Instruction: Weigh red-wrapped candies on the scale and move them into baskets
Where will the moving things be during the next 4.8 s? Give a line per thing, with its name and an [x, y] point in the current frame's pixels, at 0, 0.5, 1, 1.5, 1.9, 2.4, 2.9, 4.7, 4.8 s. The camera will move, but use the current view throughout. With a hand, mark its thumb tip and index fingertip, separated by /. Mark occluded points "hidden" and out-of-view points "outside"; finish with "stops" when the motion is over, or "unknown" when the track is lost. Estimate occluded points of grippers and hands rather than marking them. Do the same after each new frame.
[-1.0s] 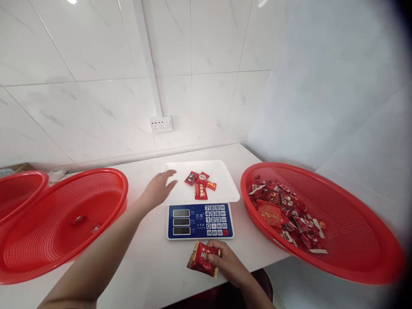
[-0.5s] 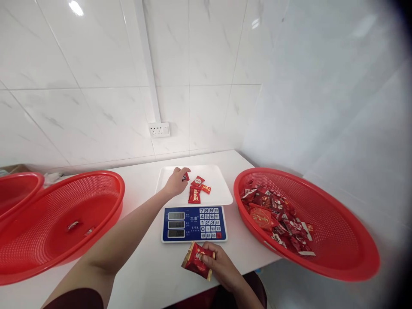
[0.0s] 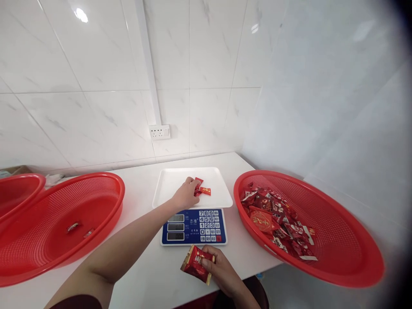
red and gold snack packet: [197, 264] [197, 265] [196, 264] [197, 264] [196, 264] [197, 267] [196, 263] hidden [187, 251]
small dark red candy: [167, 177] [144, 174] [61, 221] stops
red candy packet with pale lettering: [196, 192] [149, 209] [94, 228] stops
red candy with white oval label: [198, 181] [198, 181] [198, 181] [200, 182] [191, 180] [123, 181] [45, 244] stops
small orange-red candy: [205, 191] [205, 191] [205, 191] [203, 187] [194, 186] [129, 185] [75, 218] stops
left hand: [196, 198]/[200, 185] [148, 179]/[150, 166] [163, 190]/[163, 182] [207, 190]/[206, 186] [188, 186]/[194, 184] [136, 182]/[137, 183] [135, 212]/[135, 203] unknown
right hand: [201, 260]/[204, 263] [201, 261]/[205, 264] [199, 260]/[202, 262] [200, 261]/[203, 263] [200, 262]/[202, 263] [200, 264]/[203, 264] [198, 258]/[200, 261] [286, 207]/[285, 199] [281, 209]/[281, 203]

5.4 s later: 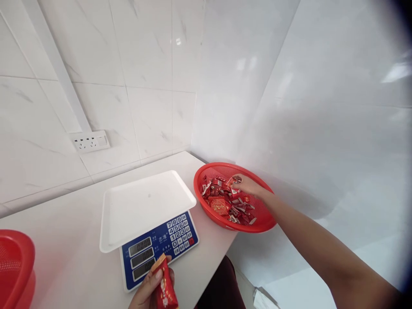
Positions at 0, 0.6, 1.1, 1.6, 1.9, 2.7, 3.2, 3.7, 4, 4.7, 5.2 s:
red and gold snack packet: [165, 284] [165, 300] outside outside [161, 285] [171, 293] [163, 286] [168, 298] outside [183, 273] [144, 218]
small red and white candy: hidden [177, 276] [175, 233] [117, 212] stops
red packet with black character: hidden [151, 278] [152, 294] [148, 294] [156, 293] [148, 211] stops
red candy with white rectangular label: hidden hidden hidden hidden hidden [158, 298] [157, 283] [134, 220] stops
left hand: [164, 269]/[167, 260] [173, 279]/[173, 251] [171, 278]/[171, 264] [173, 278]/[170, 267] [181, 291]/[177, 270] [190, 301]/[192, 270] [178, 278]/[179, 272] [181, 297]/[179, 278] outside/[191, 303] [170, 276]/[181, 276] [178, 299]/[188, 303]
right hand: [230, 186]/[229, 178] [171, 285]/[168, 252] [177, 233]/[173, 222] [175, 272]/[169, 246] [184, 284]/[182, 276] [182, 285]/[178, 281] [186, 262]/[194, 270] [171, 235]/[168, 231] [175, 295]/[180, 295] [188, 267]/[184, 269] [165, 250]/[159, 249]

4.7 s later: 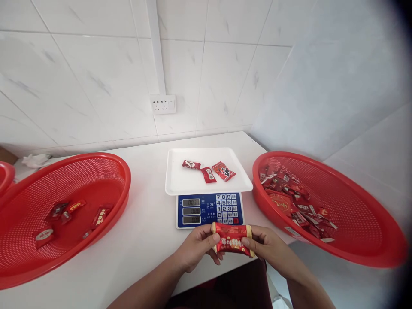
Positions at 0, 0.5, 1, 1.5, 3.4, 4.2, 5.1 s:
red and gold snack packet: [232, 239] [203, 180] [198, 179] [192, 179] [201, 180] stops
red patterned candy: hidden hidden hidden hidden hidden [233, 228] [208, 169]
bunch of red candies: hidden hidden hidden hidden [319, 201] [221, 240] [220, 251]
left hand: [220, 236]/[227, 241] [227, 256]/[231, 264] [226, 254]/[232, 258] [227, 256]/[233, 258] [230, 257]/[232, 252] [226, 241]/[221, 228] [226, 246]/[224, 239]
right hand: [240, 239]/[232, 237] [220, 214]/[211, 210] [207, 187]/[201, 177] [188, 181]/[184, 170] [317, 194]/[320, 198] [230, 231]/[229, 221] [226, 202]/[221, 186]

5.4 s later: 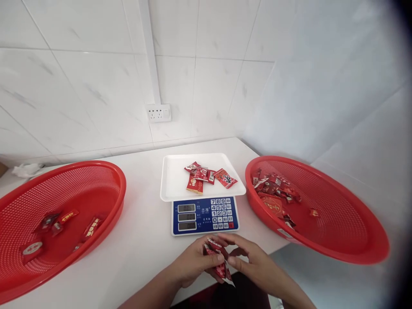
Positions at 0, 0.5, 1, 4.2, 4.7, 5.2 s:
red patterned candy: [202, 173] [202, 173] [202, 173] [202, 173] [203, 175] [158, 160]
bunch of red candies: [218, 259] [221, 270] [219, 257] [228, 249] stops
red plastic basket: [57, 227] [57, 227] [57, 227] [7, 201] outside outside
left hand: [225, 258]/[226, 247] [227, 271]/[234, 260] [227, 253]/[226, 247] [77, 173]/[80, 160] [208, 181]/[210, 172] [162, 161]/[164, 162]
right hand: [224, 255]/[214, 234] [226, 259]/[213, 245] [221, 289]/[215, 235] [233, 254]/[217, 236] stops

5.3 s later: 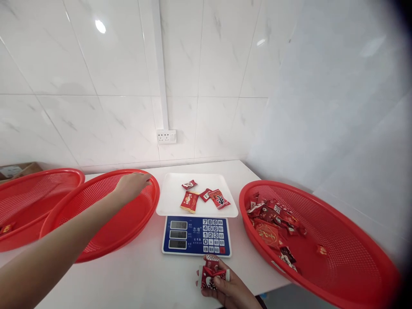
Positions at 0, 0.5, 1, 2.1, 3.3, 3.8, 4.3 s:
small red and white candy: [189, 185] [193, 184] [122, 232] hidden hidden hidden hidden
red patterned candy: [147, 180] [131, 206] [111, 239] hidden hidden hidden hidden
left hand: [153, 181]/[153, 183] [195, 188]/[194, 184] [163, 183]/[163, 182] [154, 192]/[157, 193] [174, 198]/[176, 195] [211, 199]/[218, 190] [145, 227]/[148, 210]

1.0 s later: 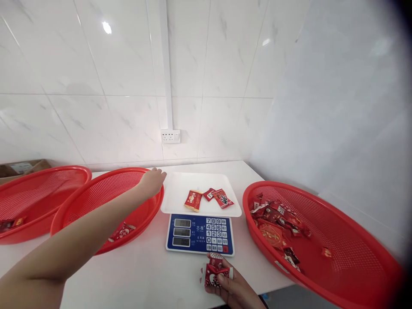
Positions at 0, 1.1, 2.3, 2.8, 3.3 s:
left hand: [167, 182]/[168, 181] [159, 190]/[161, 191] [178, 197]/[180, 194] [215, 199]/[221, 190] [150, 224]/[152, 208]

